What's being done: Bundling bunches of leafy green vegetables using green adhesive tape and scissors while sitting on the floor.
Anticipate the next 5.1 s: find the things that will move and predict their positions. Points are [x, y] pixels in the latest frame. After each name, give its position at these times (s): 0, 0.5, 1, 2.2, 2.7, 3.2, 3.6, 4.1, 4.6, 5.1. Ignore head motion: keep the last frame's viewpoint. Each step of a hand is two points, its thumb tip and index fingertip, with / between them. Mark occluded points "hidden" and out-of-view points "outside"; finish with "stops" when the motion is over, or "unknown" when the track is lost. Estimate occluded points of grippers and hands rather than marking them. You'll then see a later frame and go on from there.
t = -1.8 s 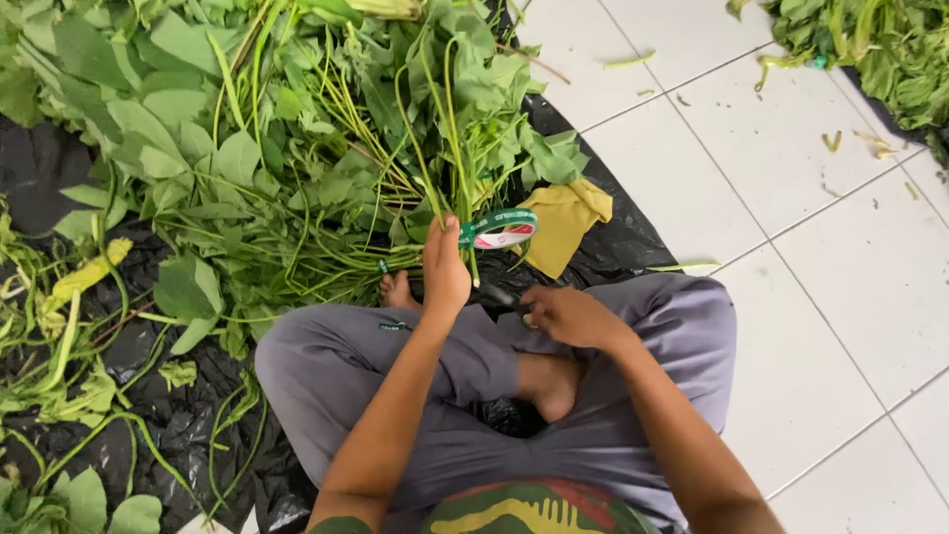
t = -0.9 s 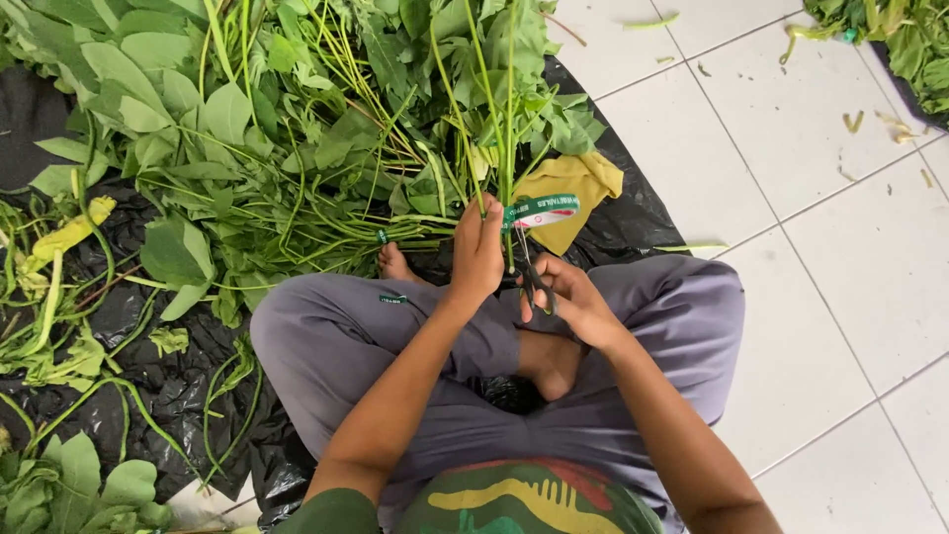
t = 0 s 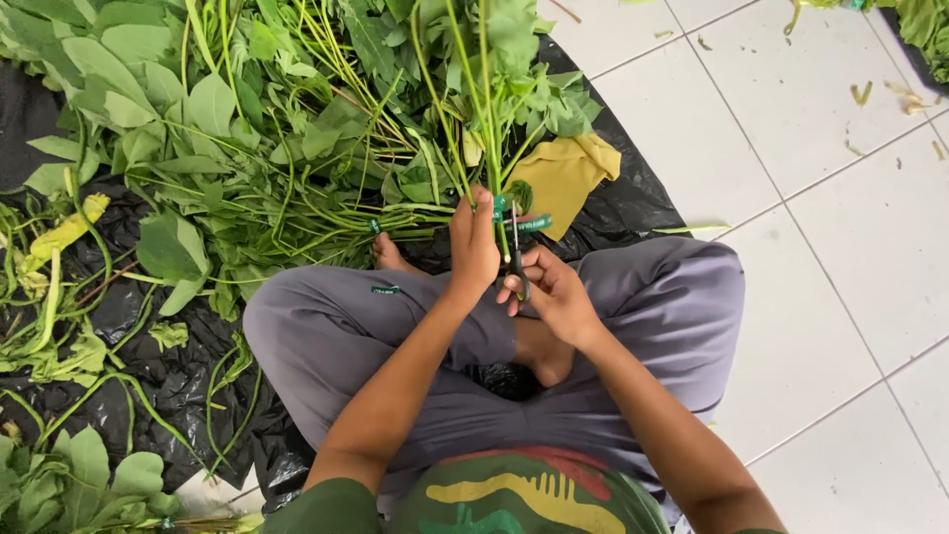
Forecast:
green tape roll: [534, 224] [526, 245] stops
black and green scissors: [516, 260] hidden hidden hidden hidden hidden [472, 301] stops
bunch of long-stemmed leafy greens: [482, 104] [481, 94] [461, 117] outside outside stops
bunch of broad green leaves: hidden hidden hidden hidden hidden hidden hidden [238, 242] [238, 239] [208, 255]
left hand: [481, 193]/[497, 211] [516, 220]/[495, 236] [480, 267]/[493, 266] outside outside [209, 413]/[226, 409] [391, 244]/[392, 226] [382, 247]/[388, 231] [376, 235]/[377, 240] [357, 240]/[356, 234]
right hand: [509, 278]/[511, 273] [539, 276]/[541, 271] [521, 250]/[501, 226] outside outside [264, 339]/[259, 333] [467, 241]/[463, 238] [448, 257]/[436, 245] [442, 253]/[428, 241] [425, 262]/[418, 252]

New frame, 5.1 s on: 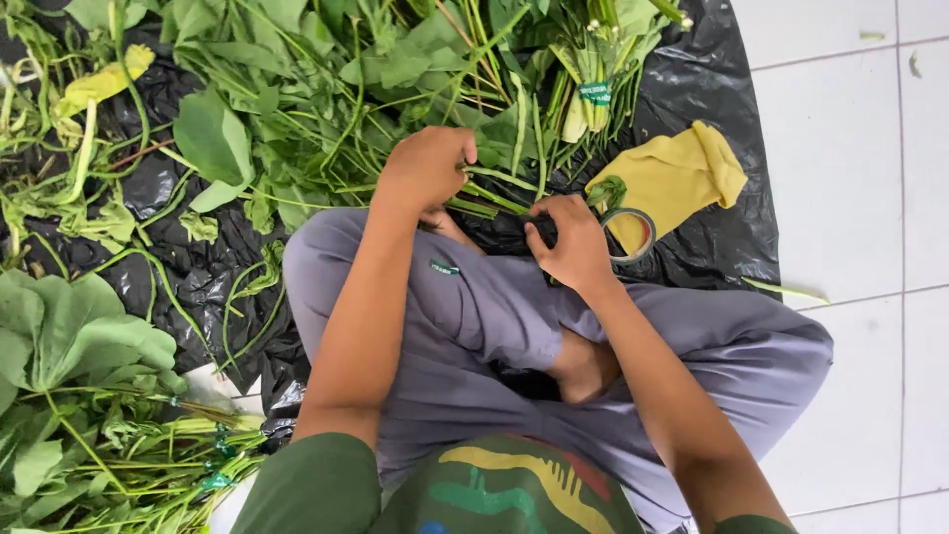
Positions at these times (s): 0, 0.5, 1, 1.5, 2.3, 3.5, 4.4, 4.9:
bunch of leafy greens with green and reddish stems: [385, 156] [384, 143] [384, 140] [470, 162] [534, 218] [574, 213] [658, 185] [733, 142]
bunch of broad green leaves: [304, 133] [291, 135] [264, 140] [271, 146] [350, 187] [528, 247] [312, 109] [369, 124]
left hand: [464, 170]/[467, 162] [459, 168]/[465, 160] [440, 141]/[438, 138] [408, 120]/[414, 106] [601, 112]/[606, 102] [588, 319]/[627, 307] [418, 126]/[414, 67] [665, 266]/[680, 218]
right hand: [531, 223]/[528, 209] [483, 223]/[483, 188] [497, 196]/[495, 150] [576, 249]/[601, 206] [642, 310]/[692, 277] [693, 274]/[663, 293] [692, 329]/[717, 285] [655, 285]/[692, 268]

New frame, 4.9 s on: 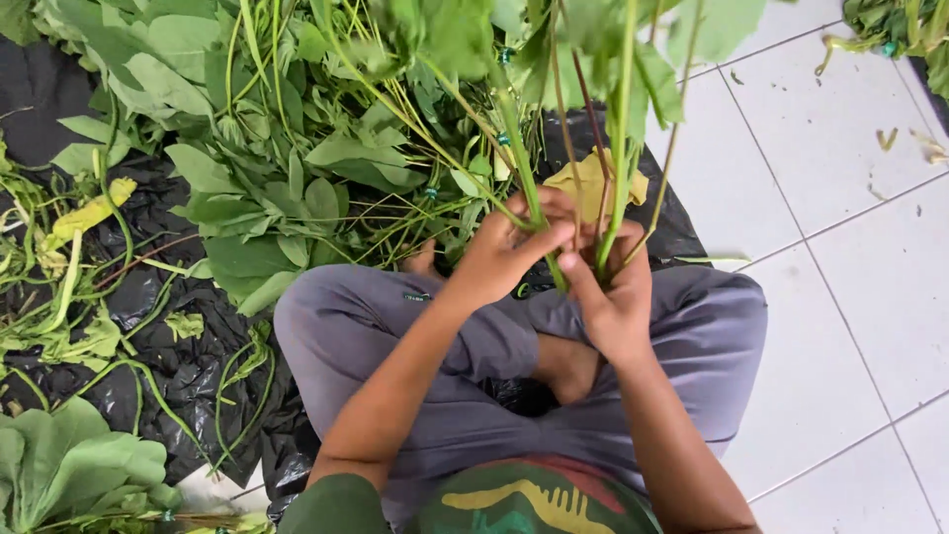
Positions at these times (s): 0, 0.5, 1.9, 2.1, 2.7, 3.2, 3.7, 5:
green tape roll: [564, 242] [564, 242] [564, 242] [564, 242] [560, 240] [585, 229] [564, 248] [553, 234]
bunch of leafy greens with green and reddish stems: [571, 126] [503, 106] [410, 116] [431, 109] [456, 118] [481, 98] stops
left hand: [568, 237]/[570, 200] [443, 149]/[450, 150] [439, 146]/[444, 136] [471, 155]/[470, 138] [497, 186]/[477, 184] [532, 202]/[516, 180] [555, 266]/[545, 243] [554, 246]/[529, 211]
right hand: [569, 258]/[591, 235] [586, 233]/[594, 226] [509, 287]/[527, 262] [516, 282]/[516, 268] [539, 263]/[550, 248] [597, 239]/[584, 247] [578, 233]/[572, 246] [560, 239]/[565, 219]

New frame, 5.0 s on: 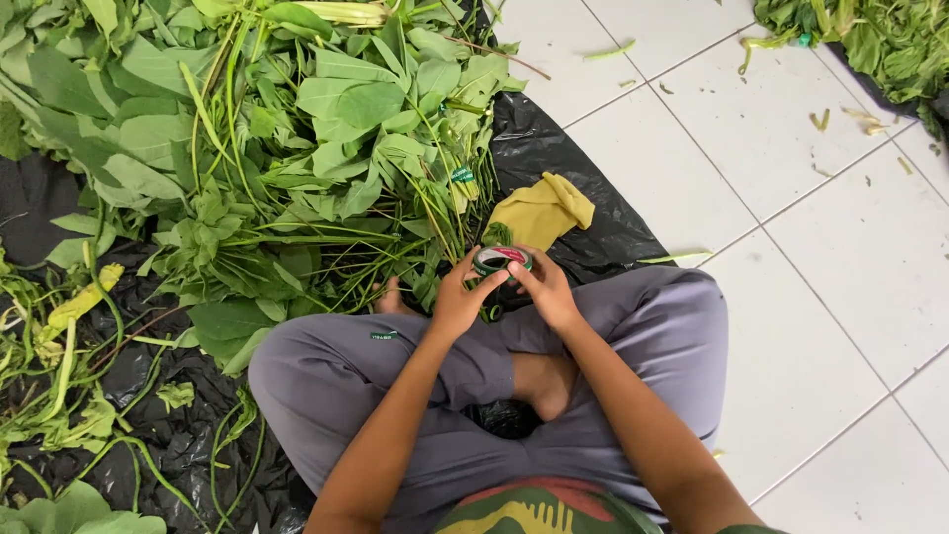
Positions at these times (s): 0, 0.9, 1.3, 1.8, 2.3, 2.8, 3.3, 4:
green tape roll: [503, 261] [498, 266] [486, 266] [494, 264] [489, 262] [493, 264] [500, 266] [494, 286]
left hand: [504, 272]/[478, 246] [513, 296]/[497, 265] [503, 277]/[472, 243] [504, 273]/[474, 245] [497, 271]/[469, 239] [497, 272]/[479, 244] [496, 274]/[478, 240] [526, 317]/[496, 257]
right hand: [511, 265]/[516, 245] [534, 251]/[517, 243] [514, 260]/[508, 246] [513, 264]/[509, 253] [509, 266]/[511, 256] [509, 267]/[505, 257] [523, 256]/[511, 257] [505, 267]/[497, 269]

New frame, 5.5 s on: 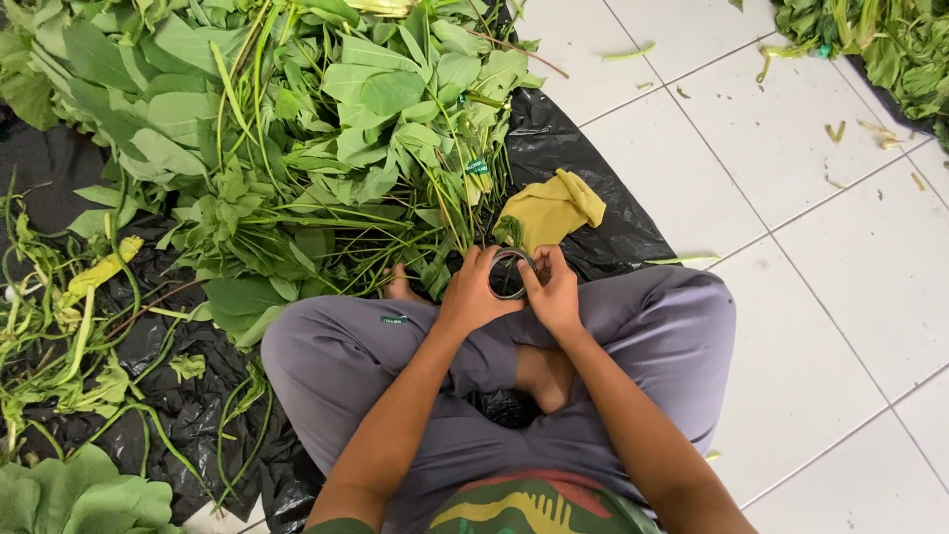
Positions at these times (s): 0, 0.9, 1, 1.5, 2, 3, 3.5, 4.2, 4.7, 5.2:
green tape roll: [509, 274] [506, 275] [506, 275] [507, 269] [504, 266] [502, 272] [505, 271] [505, 270] [487, 270] [490, 280]
left hand: [525, 300]/[498, 249] [527, 300]/[493, 251] [527, 301]/[495, 251] [525, 294]/[493, 248] [521, 291]/[492, 245] [519, 301]/[496, 246] [527, 299]/[496, 250] [527, 295]/[487, 260] [511, 285]/[478, 261] [506, 283]/[502, 255]
right hand: [525, 262]/[533, 264] [526, 253]/[528, 265] [527, 253]/[529, 265] [527, 254]/[525, 249] [526, 255]/[524, 246] [529, 259]/[527, 254] [533, 254]/[531, 254] [541, 254]/[541, 256] [526, 243]/[524, 239] [509, 268]/[516, 267]

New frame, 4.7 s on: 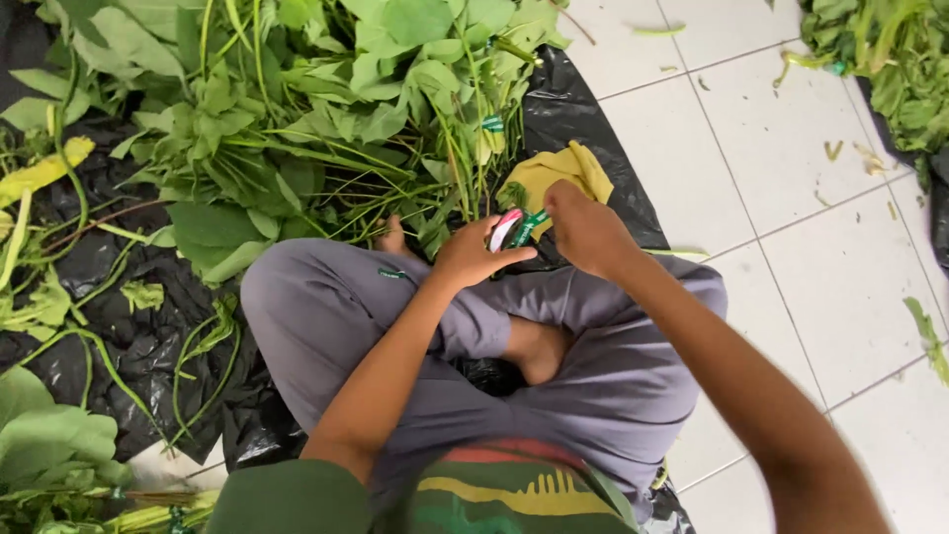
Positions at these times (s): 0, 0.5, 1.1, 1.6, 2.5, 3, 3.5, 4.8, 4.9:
green tape roll: [509, 231] [513, 242] [526, 263] [536, 253] [535, 247] [533, 253] [536, 267] [537, 238] [536, 233]
bunch of leafy greens with green and reddish stems: [437, 89] [437, 89] [437, 89] [437, 89] [437, 89] [437, 89] [437, 89] [462, 111] [462, 109]
left hand: [536, 250]/[497, 220] [530, 248]/[530, 219] [534, 243]/[539, 238] [541, 240]/[542, 236] [535, 228]/[538, 225] [529, 217]/[523, 187] [507, 252]/[477, 267] [502, 228]/[502, 240] [479, 233]/[507, 237]
right hand: [555, 211]/[554, 206] [537, 233]/[542, 233] [541, 246]/[544, 237] [541, 258]/[546, 230] [535, 247]/[523, 244] [537, 249]/[536, 249] [549, 248]/[546, 250] [531, 226]/[532, 232] [529, 228]/[528, 231]

